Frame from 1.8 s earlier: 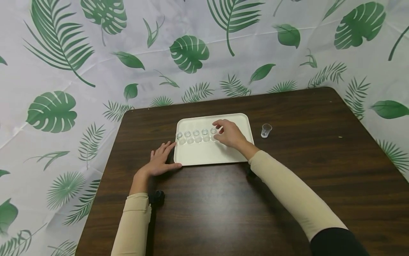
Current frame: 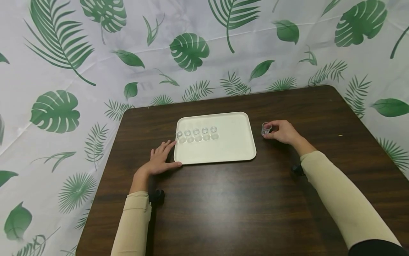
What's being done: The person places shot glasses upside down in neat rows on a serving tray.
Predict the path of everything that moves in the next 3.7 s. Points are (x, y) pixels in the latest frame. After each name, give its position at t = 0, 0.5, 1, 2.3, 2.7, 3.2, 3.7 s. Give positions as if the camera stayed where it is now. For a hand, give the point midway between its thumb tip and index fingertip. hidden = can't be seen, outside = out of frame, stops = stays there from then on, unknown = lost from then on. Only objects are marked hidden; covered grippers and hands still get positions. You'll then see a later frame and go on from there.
clear shot glass: (267, 129) (267, 129) (275, 121) (243, 130) (235, 131) (226, 131) (223, 131)
right hand: (266, 132) (267, 132) (275, 124) (243, 129) (236, 129) (227, 129) (226, 128)

